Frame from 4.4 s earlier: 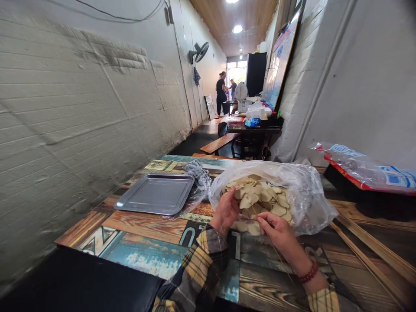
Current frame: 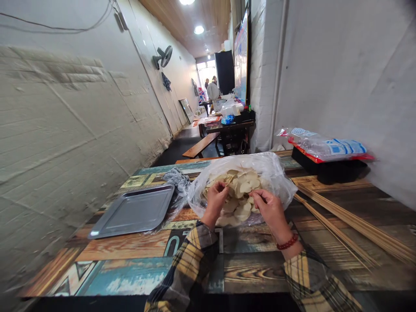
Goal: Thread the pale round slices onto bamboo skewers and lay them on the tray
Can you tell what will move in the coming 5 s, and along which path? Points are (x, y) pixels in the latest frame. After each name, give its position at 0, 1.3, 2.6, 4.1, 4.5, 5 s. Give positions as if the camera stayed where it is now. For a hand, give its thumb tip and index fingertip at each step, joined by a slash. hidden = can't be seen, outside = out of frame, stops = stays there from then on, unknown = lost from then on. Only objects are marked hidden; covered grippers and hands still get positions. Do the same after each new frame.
bamboo skewer with pale slices: (249, 189) (231, 214) stops
pale round slice: (246, 184) (227, 211) stops
pale round slice: (228, 185) (205, 192) (209, 192) (209, 196) stops
left hand: (230, 187)/(227, 188) (209, 192)/(203, 192) (213, 194)/(210, 195) (212, 196)/(207, 198) (210, 195)/(210, 197) (208, 193)/(208, 196)
right hand: (252, 193)/(249, 197) (232, 218)/(232, 223) (232, 217)/(234, 226) (235, 218)/(234, 222) stops

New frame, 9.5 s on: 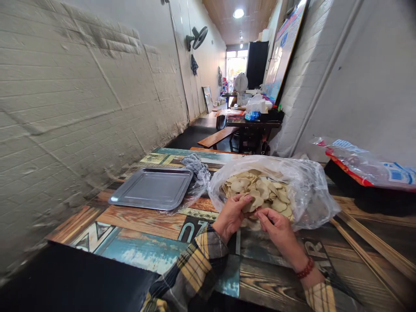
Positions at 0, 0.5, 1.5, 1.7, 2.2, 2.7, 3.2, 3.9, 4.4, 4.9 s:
bamboo skewer with pale slices: (257, 209) (252, 213) (273, 198) (279, 195) (278, 197) (275, 198) (264, 210) (261, 218) stops
pale round slice: (254, 200) (248, 206) (269, 193) (274, 190) (273, 191) (270, 192) (259, 206) (257, 214) stops
pale round slice: hidden hidden hidden hidden (249, 203) (250, 194) (236, 185) stops
left hand: (254, 196)/(253, 198) (238, 188)/(238, 190) (246, 190)/(243, 189) (247, 194)/(245, 196) (248, 207)/(248, 207) (252, 198)/(244, 199) (240, 191)/(235, 184) (233, 186)/(230, 184) stops
right hand: (257, 212)/(257, 222) (254, 217)/(254, 226) (276, 202)/(271, 206) (285, 199)/(279, 201) (280, 200)/(273, 204) (278, 201)/(271, 207) (265, 212)/(263, 220) (263, 220)/(264, 231) stops

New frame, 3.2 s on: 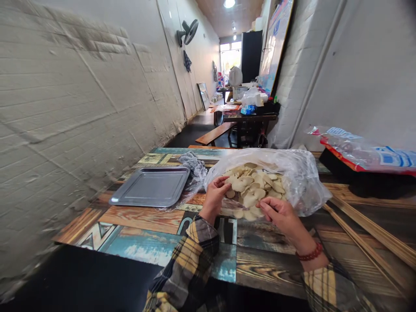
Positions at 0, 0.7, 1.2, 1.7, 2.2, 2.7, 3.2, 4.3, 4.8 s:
bamboo skewer with pale slices: (257, 201) (255, 209) (254, 208) (254, 209) (254, 207) (254, 207) (254, 207) (251, 208) (251, 206)
pale round slice: (252, 198) (251, 206) (250, 205) (250, 206) (250, 204) (250, 205) (251, 204) (247, 205) (247, 203)
left hand: (234, 184)/(229, 178) (227, 180)/(225, 178) (226, 180)/(225, 178) (229, 181)/(227, 180) (228, 181)/(226, 180) (228, 182)/(226, 182) (228, 183)/(229, 181) (233, 183)/(230, 183) (233, 183)/(231, 183)
right hand: (258, 203)/(257, 211) (256, 211)/(258, 221) (255, 211)/(257, 220) (256, 210)/(257, 220) (256, 211)/(256, 219) (256, 211)/(256, 218) (256, 211)/(258, 220) (252, 209)/(253, 218) (253, 208)/(253, 216)

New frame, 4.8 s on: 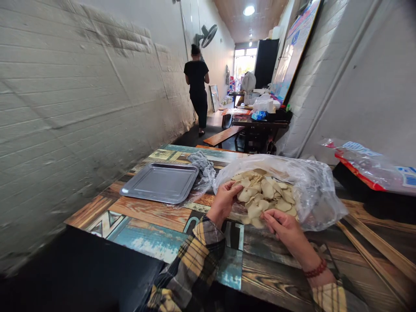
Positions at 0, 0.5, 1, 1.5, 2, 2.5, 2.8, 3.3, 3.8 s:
bamboo skewer with pale slices: (261, 211) (261, 209) (257, 211) (254, 211) (254, 210) (253, 205) stops
pale round slice: (241, 185) (239, 183) (234, 184) (232, 184) (235, 187) (248, 196) (247, 192) stops
left hand: (245, 186)/(241, 186) (244, 185)/(241, 187) (243, 183)/(245, 184) (240, 182)/(242, 184) (237, 178)/(240, 181) (249, 188)/(249, 187) (246, 186)/(246, 185) (252, 192)/(249, 188) (251, 192)/(249, 187)
right hand: (263, 214)/(262, 222) (263, 212)/(262, 221) (258, 214)/(258, 224) (258, 216)/(256, 224) (260, 213)/(257, 220) (254, 209)/(250, 215) stops

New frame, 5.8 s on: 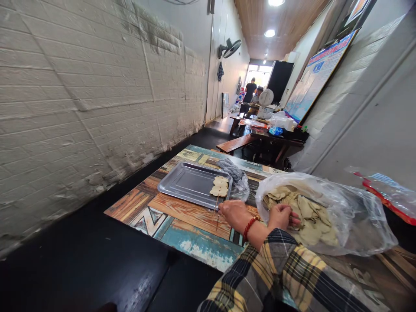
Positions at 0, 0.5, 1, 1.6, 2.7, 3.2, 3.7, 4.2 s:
bunch of bamboo skewers: (396, 271) (396, 271) (396, 271) (415, 272) outside outside outside outside
single bamboo skewer: hidden hidden hidden hidden hidden (366, 295) (323, 281) (342, 261)

